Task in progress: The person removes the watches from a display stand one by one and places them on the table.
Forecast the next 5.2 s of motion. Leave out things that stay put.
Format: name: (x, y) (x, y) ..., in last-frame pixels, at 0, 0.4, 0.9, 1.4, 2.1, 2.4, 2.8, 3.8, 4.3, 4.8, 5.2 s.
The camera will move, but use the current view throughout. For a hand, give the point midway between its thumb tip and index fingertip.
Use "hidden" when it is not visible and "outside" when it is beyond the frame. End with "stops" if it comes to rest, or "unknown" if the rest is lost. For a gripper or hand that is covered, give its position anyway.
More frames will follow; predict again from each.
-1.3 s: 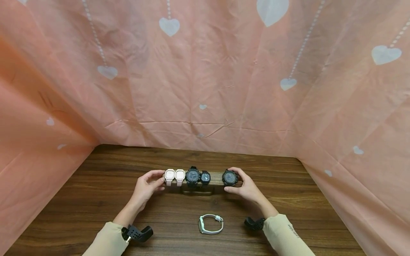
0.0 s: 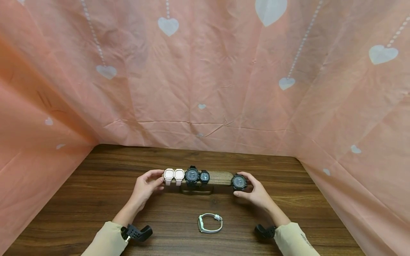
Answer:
large round black watch: (239, 182) (241, 184) (243, 189) (243, 195) (244, 202) (242, 206) (242, 213) (240, 220) stops
right hand: (240, 183) (242, 185) (244, 189) (244, 195) (245, 203) (243, 207) (241, 214) (237, 221) (237, 221) (239, 219) (239, 212)

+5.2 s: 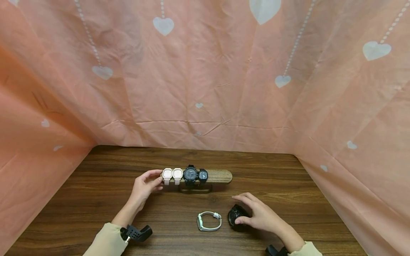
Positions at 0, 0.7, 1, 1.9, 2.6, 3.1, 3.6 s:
right hand: (237, 209) (235, 203) (234, 199) (227, 191) (223, 182) (216, 177) (210, 175)

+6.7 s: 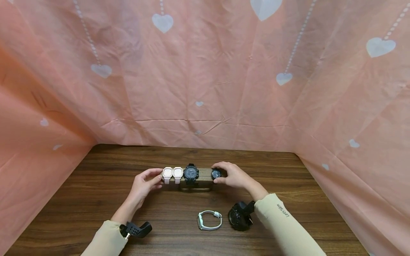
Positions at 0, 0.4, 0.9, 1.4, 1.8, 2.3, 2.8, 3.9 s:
small square black watch: (217, 174) (220, 173) (221, 174) (221, 173) (225, 174) (230, 173) (233, 173) (243, 180)
right hand: (216, 174) (220, 173) (222, 175) (220, 176) (224, 175) (230, 175) (233, 175) (242, 182)

